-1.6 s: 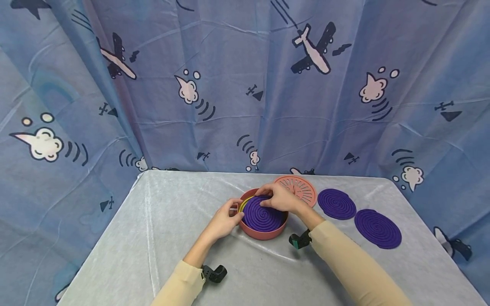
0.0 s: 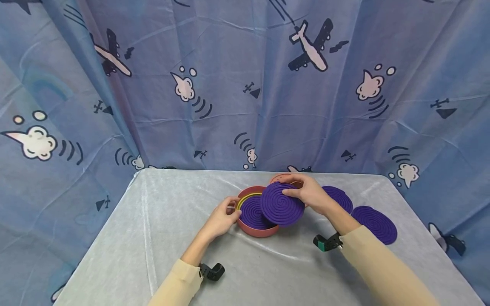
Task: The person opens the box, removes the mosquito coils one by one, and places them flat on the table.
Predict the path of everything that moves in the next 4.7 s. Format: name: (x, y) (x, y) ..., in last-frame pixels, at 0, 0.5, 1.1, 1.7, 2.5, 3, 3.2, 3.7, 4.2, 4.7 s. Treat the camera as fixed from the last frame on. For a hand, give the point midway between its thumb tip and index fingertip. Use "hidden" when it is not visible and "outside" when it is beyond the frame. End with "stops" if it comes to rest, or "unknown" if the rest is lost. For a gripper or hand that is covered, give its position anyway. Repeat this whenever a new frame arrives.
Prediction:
purple spiral mosquito coil: (282, 203) (312, 212) (332, 231) (336, 236) stops
right hand: (289, 186) (319, 194) (338, 214) (349, 220) (334, 211) (306, 204) (299, 202) (289, 205) stops

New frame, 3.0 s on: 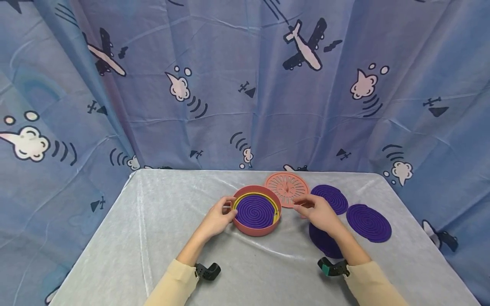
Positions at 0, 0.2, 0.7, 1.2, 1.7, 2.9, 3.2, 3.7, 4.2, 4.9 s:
purple spiral mosquito coil: (255, 212) (255, 212) (255, 212) (255, 212) (255, 212) (255, 212) (255, 212) (257, 211) (255, 211) (243, 199)
left hand: (245, 205) (245, 205) (245, 204) (244, 204) (245, 200) (267, 198) (266, 197) (266, 197) (267, 200) (252, 187)
right hand: (302, 203) (294, 201) (285, 204) stops

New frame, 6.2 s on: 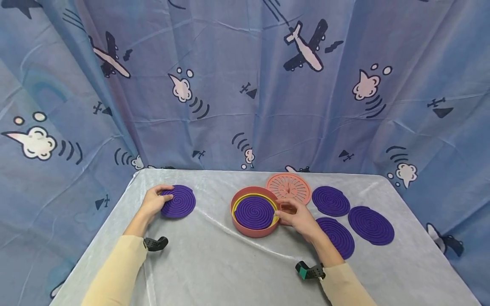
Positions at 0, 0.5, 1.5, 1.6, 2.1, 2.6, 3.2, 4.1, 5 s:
left hand: (183, 191) (178, 192) (195, 187) (199, 187) (227, 193) (246, 197) (264, 199) (269, 199) (268, 196)

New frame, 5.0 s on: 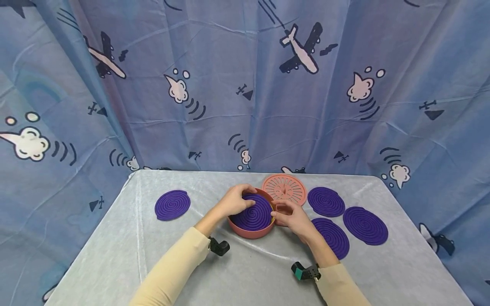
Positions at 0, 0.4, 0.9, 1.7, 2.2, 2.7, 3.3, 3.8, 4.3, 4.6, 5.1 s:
purple spiral mosquito coil: (251, 212) (251, 212) (251, 209) (231, 196) (209, 194) (206, 201) (210, 202) stops
left hand: (264, 197) (264, 199) (262, 193) (240, 180) (217, 179) (212, 188) (216, 190) (219, 185) (233, 182) (243, 182) (260, 187)

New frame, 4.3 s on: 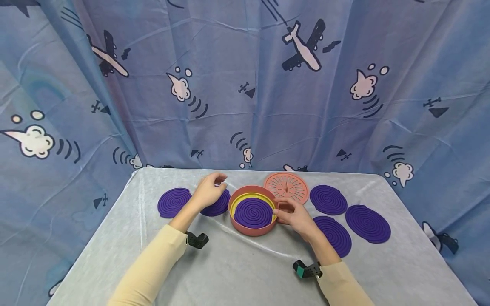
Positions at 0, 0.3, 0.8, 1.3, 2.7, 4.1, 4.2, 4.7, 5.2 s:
purple spiral mosquito coil: (253, 212) (253, 212) (253, 212) (253, 212) (253, 211) (245, 200) (242, 199) (222, 204) (202, 215)
left hand: (235, 181) (245, 181) (262, 186) (269, 189) (267, 195) (255, 183) (252, 184) (233, 188) (212, 198)

